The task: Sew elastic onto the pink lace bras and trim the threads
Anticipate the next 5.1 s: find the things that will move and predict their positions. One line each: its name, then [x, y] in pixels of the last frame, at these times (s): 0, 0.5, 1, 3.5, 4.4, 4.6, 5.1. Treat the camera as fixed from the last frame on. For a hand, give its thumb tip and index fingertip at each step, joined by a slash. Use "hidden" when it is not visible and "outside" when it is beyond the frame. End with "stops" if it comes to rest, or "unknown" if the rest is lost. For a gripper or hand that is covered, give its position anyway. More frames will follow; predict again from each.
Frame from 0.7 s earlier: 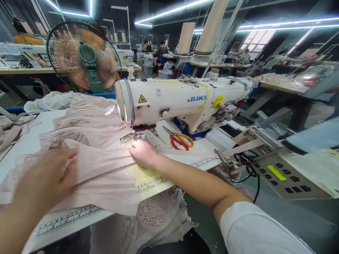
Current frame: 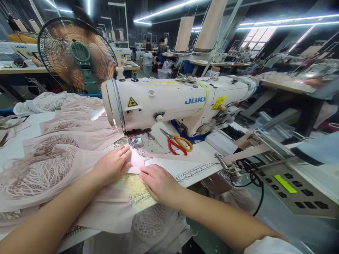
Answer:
pink lace bra: [61, 176] [63, 176] [67, 175] [62, 183] [63, 182] [59, 188] [60, 185]
left hand: [130, 162]/[131, 152] [128, 160]/[130, 150] [124, 168]/[131, 162] [56, 143]/[55, 150] [120, 159]/[127, 153] [124, 163]/[128, 156] [126, 157]/[128, 154]
right hand: [144, 181]/[139, 178] [142, 181]/[137, 175] [135, 177]/[131, 171] [140, 163]/[134, 163] [120, 180]/[118, 167] [125, 188]/[124, 173] [134, 185]/[128, 172]

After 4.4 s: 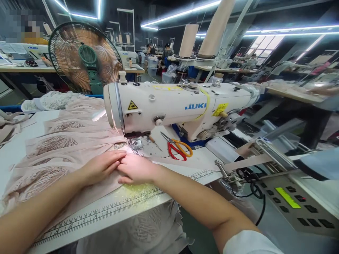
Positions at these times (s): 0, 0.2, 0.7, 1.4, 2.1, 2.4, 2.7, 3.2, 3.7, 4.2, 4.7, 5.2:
pink lace bra: [61, 180] [53, 188] [53, 184] [63, 176] [67, 174] [66, 169] [68, 164] [53, 167] [55, 163] [59, 161] [61, 160] [55, 169]
left hand: [119, 160]/[126, 155] [122, 165]/[127, 158] [124, 159]/[127, 156] [124, 155]/[127, 152] [123, 169]/[131, 163] [118, 161]/[129, 160] [119, 159]/[129, 160] [119, 160]/[130, 160] [119, 158]/[128, 159] [119, 154]/[128, 156] [117, 150]/[125, 151] [74, 192]/[76, 178]
right hand: [117, 182]/[116, 168] [122, 190]/[122, 175] [130, 188]/[126, 174] [131, 185]/[128, 171] [129, 185]/[129, 166] [129, 184]/[130, 166] [129, 184]/[130, 167] [131, 184]/[130, 167] [131, 185]/[130, 168] [131, 185]/[130, 168] [130, 185]/[129, 168] [133, 203]/[126, 188]

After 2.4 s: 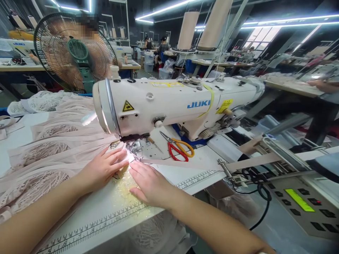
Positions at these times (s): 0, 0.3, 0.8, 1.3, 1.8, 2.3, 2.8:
pink lace bra: [50, 185] [52, 180] [36, 182] [41, 175] [46, 172] [48, 172] [41, 182]
left hand: [116, 166]/[128, 164] [116, 163]/[127, 163] [117, 164]/[128, 163] [117, 162]/[127, 163] [117, 158]/[126, 160] [114, 153]/[123, 154] [68, 202]/[71, 186]
right hand: [128, 191]/[128, 170] [128, 190]/[128, 171] [130, 191]/[129, 171] [131, 192]/[128, 173] [130, 191]/[128, 172] [129, 191]/[128, 172] [133, 214]/[125, 197]

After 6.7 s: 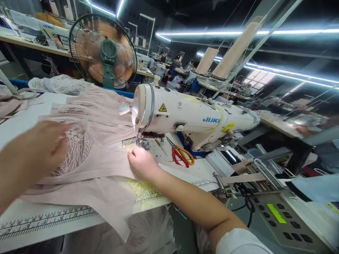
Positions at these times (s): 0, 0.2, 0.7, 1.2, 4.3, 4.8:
pink lace bra: [87, 162] [77, 159] [80, 158] [80, 155] [77, 193] [81, 177]
left hand: [80, 144]/[87, 135] [130, 162]/[135, 160] [136, 164]/[132, 156] [137, 156]/[134, 149] unknown
right hand: [133, 161]/[130, 162] [131, 165]/[128, 164] [147, 194]/[140, 184] [140, 188]/[136, 178] [152, 190]/[152, 195] [117, 191]/[123, 175]

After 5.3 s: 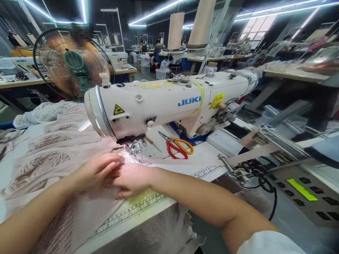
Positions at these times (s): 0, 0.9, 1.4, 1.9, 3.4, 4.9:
pink lace bra: [74, 201] [67, 205] [69, 202] [65, 200] hidden [54, 145]
left hand: [115, 160]/[120, 160] [122, 162]/[125, 160] [123, 159]/[126, 158] [124, 184]/[130, 179] unknown
right hand: [114, 198]/[110, 187] [133, 193]/[130, 183] [134, 193]/[130, 179] [133, 190]/[130, 172] [141, 237]/[130, 227] outside

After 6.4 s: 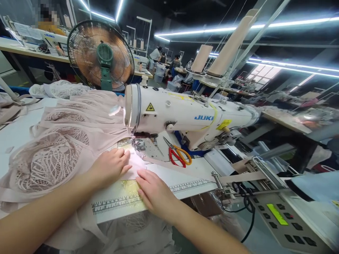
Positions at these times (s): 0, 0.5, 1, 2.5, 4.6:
pink lace bra: [64, 166] [66, 164] [71, 162] [76, 153] [68, 195]
left hand: [130, 165]/[128, 157] [132, 155]/[130, 150] [129, 155]/[127, 157] [124, 150]/[126, 145] unknown
right hand: [139, 189]/[134, 182] [138, 191]/[135, 179] [129, 185]/[128, 176] [127, 182]/[127, 171] [144, 166]/[139, 168]

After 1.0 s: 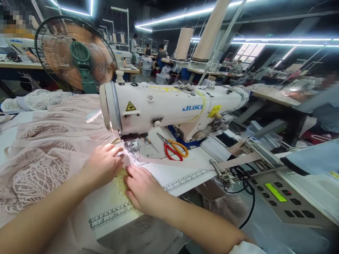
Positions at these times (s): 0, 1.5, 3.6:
pink lace bra: [56, 182] [59, 170] [58, 218]
left hand: [122, 160]/[121, 162] [116, 156]/[119, 149] unknown
right hand: [126, 192]/[124, 182] [123, 189]/[123, 177] [139, 169]/[135, 172]

